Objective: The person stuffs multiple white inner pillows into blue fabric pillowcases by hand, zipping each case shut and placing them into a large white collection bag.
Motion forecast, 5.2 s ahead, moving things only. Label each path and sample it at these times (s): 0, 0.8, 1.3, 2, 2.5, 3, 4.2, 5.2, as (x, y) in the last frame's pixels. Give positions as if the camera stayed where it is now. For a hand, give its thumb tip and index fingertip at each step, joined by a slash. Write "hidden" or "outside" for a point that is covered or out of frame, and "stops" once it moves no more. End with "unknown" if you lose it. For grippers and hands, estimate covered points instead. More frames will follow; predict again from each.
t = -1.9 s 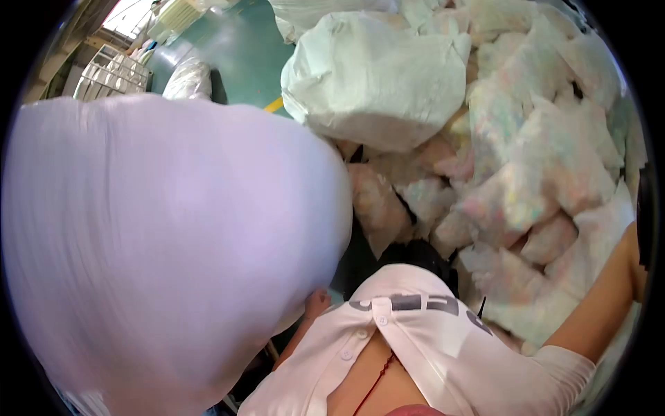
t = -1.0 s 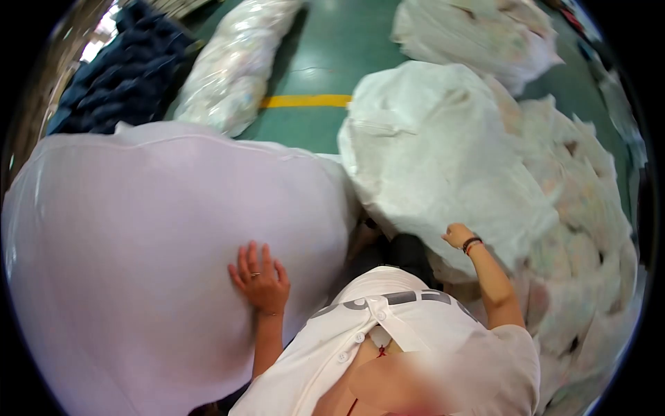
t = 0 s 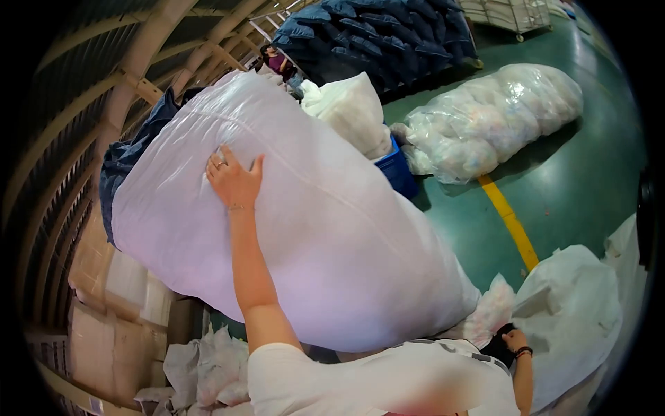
white inner pillow with pastel filling: hidden hidden hidden hidden hidden hidden (429, 140) (436, 128)
bunch of white inner pillows: hidden hidden hidden hidden hidden (425, 93) (402, 122) (395, 115)
left hand: (258, 157)/(226, 144) (529, 272)/(530, 272) (561, 98)/(561, 102) (585, 134)/(583, 137) (524, 166)/(525, 170) (479, 133)/(479, 138) (406, 132)/(396, 132) (414, 132)/(410, 134)
right hand: (504, 335)/(508, 338) (612, 263)/(611, 271) (624, 184)/(622, 192) (630, 241)/(630, 241) (599, 136)/(600, 139) (525, 111)/(528, 112) (437, 132)/(439, 129) (442, 128)/(443, 129)

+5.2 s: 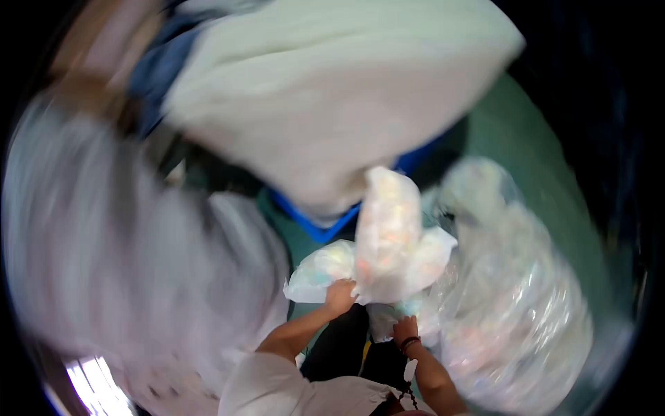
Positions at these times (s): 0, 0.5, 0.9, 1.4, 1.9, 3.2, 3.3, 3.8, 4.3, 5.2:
white inner pillow with pastel filling: (400, 315) (384, 357) (245, 362) (145, 382) (110, 328) (103, 246) (98, 251) (92, 253) (73, 191) (89, 136)
bunch of white inner pillows: (374, 248) (231, 371) (197, 392) outside (139, 371) (76, 250) (75, 252) (68, 221) (72, 151) (125, 107)
left hand: (354, 290)/(351, 281) (253, 389)/(249, 382) outside outside (139, 387)/(141, 389) (83, 259)/(83, 256) (83, 258)/(83, 256) (68, 209)/(68, 205) (61, 143)/(64, 139) (124, 94)/(127, 92)
right hand: (396, 330)/(397, 329) (396, 374)/(403, 364) (249, 365)/(255, 357) (153, 386)/(150, 383) (112, 325)/(112, 321) (106, 249)/(109, 251) (102, 258)/(104, 257) (97, 263)/(99, 263) (63, 210)/(64, 205) (99, 171)/(103, 173)

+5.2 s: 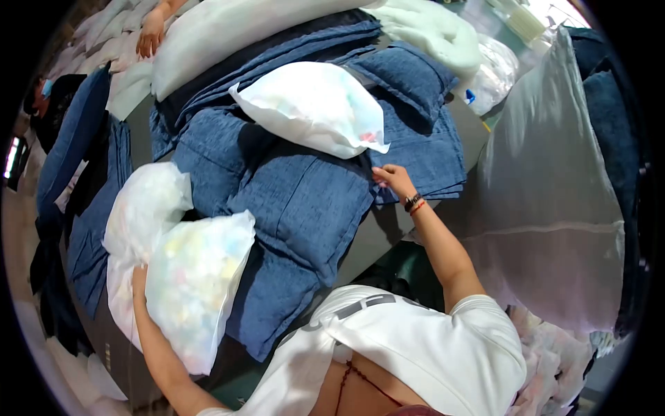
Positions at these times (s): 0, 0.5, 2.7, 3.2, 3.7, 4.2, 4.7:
bunch of white inner pillows: (177, 265) (161, 276) (152, 272) stops
large white collection bag: (545, 198) (545, 198) (545, 198) (545, 198) (545, 198) (517, 194) (525, 192)
left hand: (145, 263)/(142, 267) (123, 297)/(123, 297) unknown
right hand: (373, 167)/(373, 173) (423, 108)/(426, 119) unknown

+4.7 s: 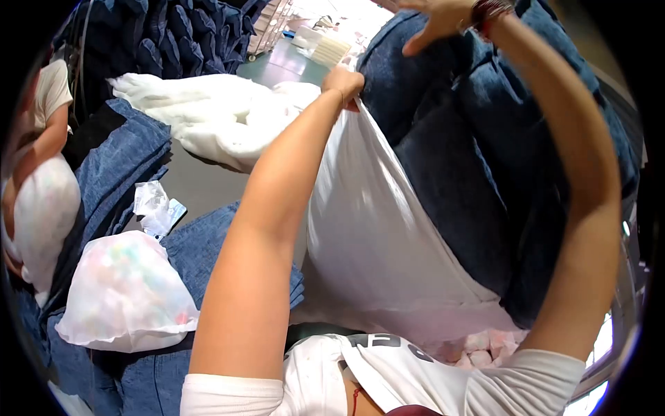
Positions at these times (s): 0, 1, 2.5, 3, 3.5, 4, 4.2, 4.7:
white inner pillow with pastel filling: (127, 293) (127, 293) (127, 293) (128, 288) (242, 317) (232, 313) (237, 320) (238, 322)
large white collection bag: (374, 239) (369, 206) (398, 240) stops
left hand: (358, 83)/(359, 87) (325, 81)/(331, 89) unknown
right hand: (421, 54)/(419, 5) (332, 119)/(326, 98) unknown

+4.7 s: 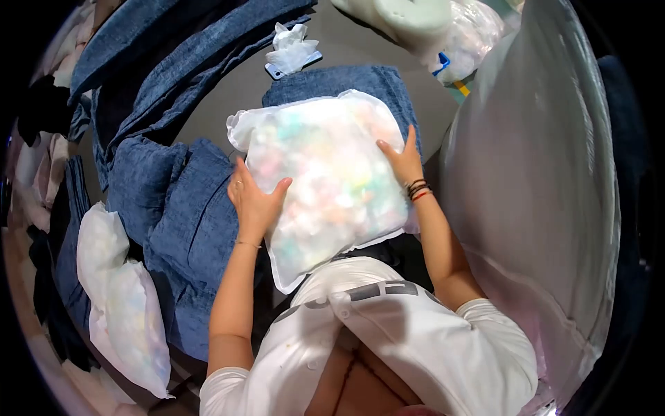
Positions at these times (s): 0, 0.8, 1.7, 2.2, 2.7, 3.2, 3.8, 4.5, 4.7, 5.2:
white inner pillow with pastel filling: (327, 182) (399, 149) (386, 171) (374, 178) (384, 166) (378, 178) (352, 197) (346, 193) (326, 178) (329, 170)
blue fabric pillowcase: (348, 85) (348, 85) (341, 94) (328, 100) (309, 103) (315, 107) (358, 125) stops
left hand: (289, 179)/(256, 149) (331, 121)/(331, 121) (321, 117)/(305, 97) (303, 148)/(308, 160) (322, 152)/(311, 153) (340, 147)/(342, 106) (329, 170)/(329, 165) (288, 218)/(262, 203) (267, 174)/(233, 159) (307, 172)/(322, 154)
right hand: (377, 142)/(408, 122) (417, 145)/(419, 118) (379, 124)/(367, 112) (329, 170)/(328, 147) (310, 160)/(302, 141) (379, 123)/(384, 110) (354, 155)/(365, 153) (418, 269)/(419, 199) (377, 268)/(397, 202) (353, 236)/(350, 201)

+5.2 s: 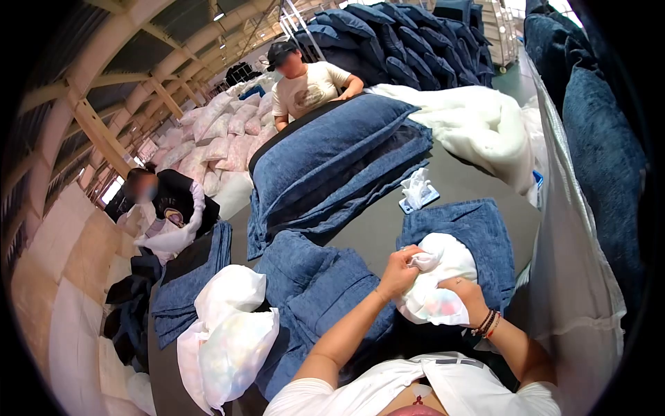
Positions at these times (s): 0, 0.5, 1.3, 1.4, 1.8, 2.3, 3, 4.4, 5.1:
white inner pillow with pastel filling: (436, 279) (444, 314) (461, 263) (468, 267) (469, 278) (454, 255) (455, 258) (458, 269) (429, 258)
blue fabric pillowcase: (462, 234) (462, 234) (451, 249) (448, 243) (453, 249) (460, 260) (457, 257) (451, 253) (440, 267)
left hand: (417, 264)/(427, 253) (436, 292)/(438, 287) (456, 271)/(454, 260) (451, 250)/(450, 246) (448, 258)/(446, 251) (427, 242)/(426, 236) (450, 231)/(446, 236) (448, 258)/(440, 269) (401, 260)/(401, 252)
right hand: (441, 306)/(441, 282) (444, 296)/(443, 282) (460, 268)/(468, 260) (464, 278)/(474, 272) (459, 275)/(465, 271) (433, 258)/(442, 239) (447, 251)/(445, 242) (445, 287)/(440, 284) (417, 265)/(419, 263)

